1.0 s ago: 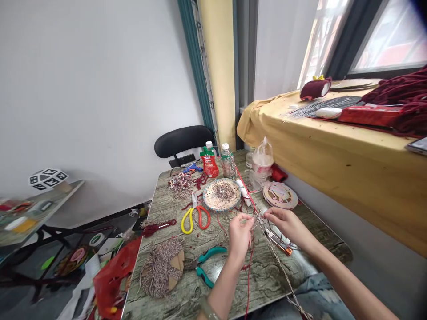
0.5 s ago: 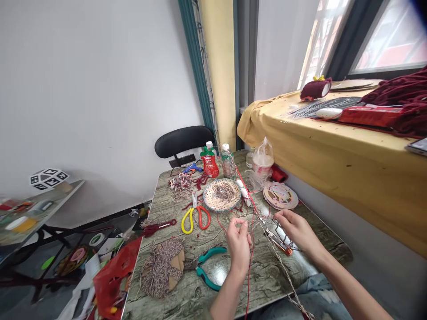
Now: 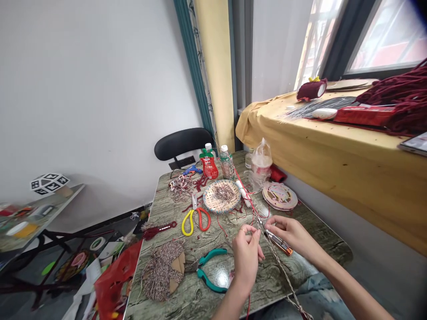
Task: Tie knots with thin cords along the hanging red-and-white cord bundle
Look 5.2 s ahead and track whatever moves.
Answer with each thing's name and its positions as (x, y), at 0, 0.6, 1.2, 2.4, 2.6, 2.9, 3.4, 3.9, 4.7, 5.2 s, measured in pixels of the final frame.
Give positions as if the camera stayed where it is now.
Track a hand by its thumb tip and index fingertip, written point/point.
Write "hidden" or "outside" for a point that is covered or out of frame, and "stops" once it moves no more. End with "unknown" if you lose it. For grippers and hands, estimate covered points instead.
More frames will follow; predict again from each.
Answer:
red-and-white braided cord bundle: (259, 222) (261, 223) (260, 221) (257, 221) (259, 223) (261, 223) (266, 229) (268, 230) (269, 229) (262, 232)
left hand: (258, 229)/(258, 234) (259, 224)/(260, 228) (254, 227)/(256, 231) (254, 218)/(257, 220) (257, 222)/(258, 225) (258, 224)/(259, 229) (266, 230)/(268, 237) (274, 236)/(273, 244) (253, 230)/(262, 242) (254, 235)/(254, 240)
right hand: (266, 226)/(269, 231) (265, 225)/(270, 234) (274, 225)/(281, 239) (260, 220)/(262, 234) (264, 220)/(266, 231) (265, 228)/(265, 233) (269, 228)/(268, 235) (274, 223)/(275, 234) (282, 222)/(282, 230) (284, 232)/(279, 231)

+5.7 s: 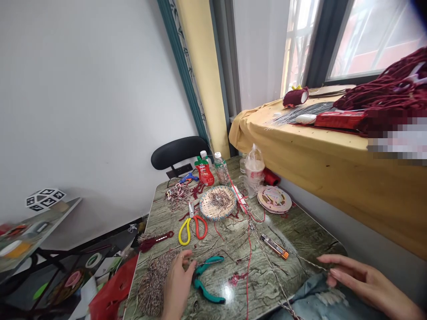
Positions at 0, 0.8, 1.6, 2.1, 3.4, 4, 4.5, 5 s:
red-and-white braided cord bundle: (254, 228) (252, 228) (255, 231) (254, 232) (256, 241) stops
left hand: (195, 259)/(193, 254) (236, 250)/(234, 246) (203, 297)/(203, 301) (227, 288)/(232, 283) (255, 243)/(258, 243) (261, 245)/(260, 245) (261, 247)/(258, 244) (260, 245)/(261, 246)
right hand: (328, 268)/(320, 264) (272, 223)/(270, 223) (345, 279)/(343, 271) (336, 286)/(330, 279) (259, 247)/(260, 242) (264, 250)/(262, 241) (265, 249)/(265, 245) (266, 251)/(264, 253)

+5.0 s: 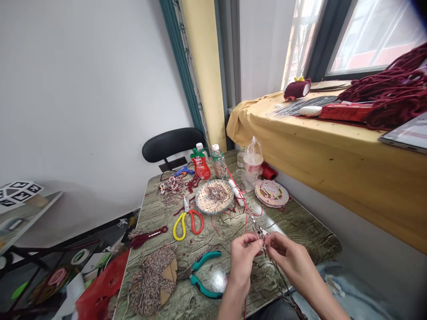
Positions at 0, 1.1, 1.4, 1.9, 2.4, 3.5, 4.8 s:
red-and-white braided cord bundle: (260, 236) (256, 230) (256, 230) (257, 231) (255, 229) (255, 226) (262, 244)
left hand: (262, 240)/(262, 241) (257, 251)/(256, 250) (257, 252)/(257, 251) (243, 247)/(247, 248) (265, 276)/(269, 275) (213, 204)/(213, 203) (280, 270)/(279, 269)
right hand: (268, 246)/(265, 248) (266, 216)/(265, 222) (266, 204)/(267, 212) (275, 228)/(281, 238) (264, 271)/(270, 284) (290, 259)/(288, 259) (286, 287)/(277, 270)

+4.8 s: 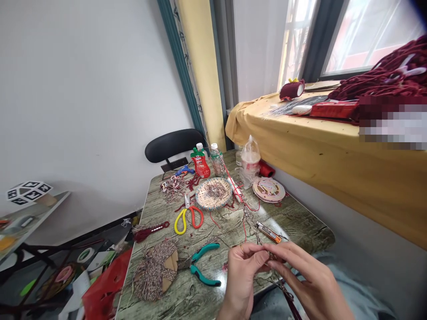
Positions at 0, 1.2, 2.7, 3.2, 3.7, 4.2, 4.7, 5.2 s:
left hand: (269, 252)/(269, 251) (266, 258)/(258, 253) (252, 239)/(256, 239) (259, 230)/(264, 231) (256, 230)/(260, 228) (254, 235)/(258, 241) (253, 234)/(258, 239) (258, 237)/(259, 225)
right hand: (274, 265)/(265, 250) (276, 253)/(268, 246) (265, 232)/(259, 223) (264, 236)/(260, 225) (263, 239)/(258, 244) (265, 235)/(262, 241) (262, 235)/(260, 242) (262, 239)/(257, 235)

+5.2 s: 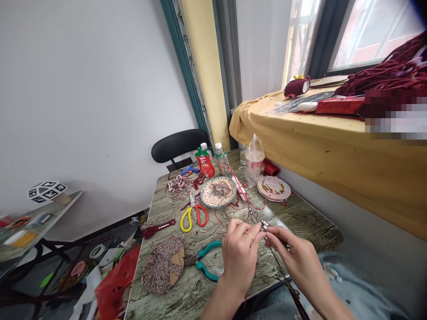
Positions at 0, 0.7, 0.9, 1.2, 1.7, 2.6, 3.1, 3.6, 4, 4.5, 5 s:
left hand: (263, 234)/(264, 223) (266, 230)/(254, 216) (270, 232)/(265, 241) (271, 237)/(267, 243) (267, 240)/(260, 247) (269, 241)/(270, 244) (235, 266)/(234, 270) (224, 273)/(223, 282) (242, 229)/(243, 233) (260, 223)/(260, 229) (256, 223)/(254, 230)
right hand: (267, 236)/(262, 232) (272, 228)/(266, 229) (275, 226)/(271, 232) (276, 230)/(272, 236) (276, 235)/(272, 234) (282, 235)/(277, 232) (297, 218)/(296, 218) (300, 216)/(298, 217) (270, 226)/(264, 227) (266, 233)/(266, 233) (263, 237)/(267, 244)

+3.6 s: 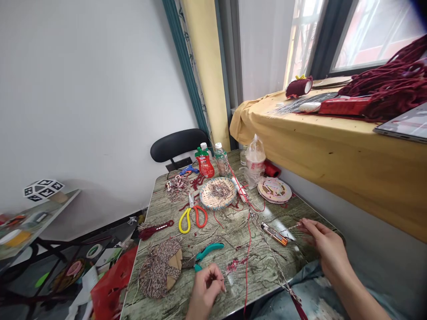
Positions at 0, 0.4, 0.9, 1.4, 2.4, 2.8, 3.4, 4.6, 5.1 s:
left hand: (223, 278)/(222, 288) (242, 233)/(243, 236) (261, 226)/(260, 233) (256, 226)/(254, 233) (247, 221)/(249, 227) (248, 220)/(251, 225) (265, 237)/(263, 236) (257, 221)/(257, 222) (254, 227)/(253, 224)
right hand: (302, 220)/(300, 220) (271, 230)/(265, 230) (267, 237)/(267, 236) (263, 241)/(267, 248) (260, 233)/(262, 239) (265, 224)/(267, 231) (266, 222)/(269, 229) (285, 231)/(283, 235) (278, 231)/(276, 231)

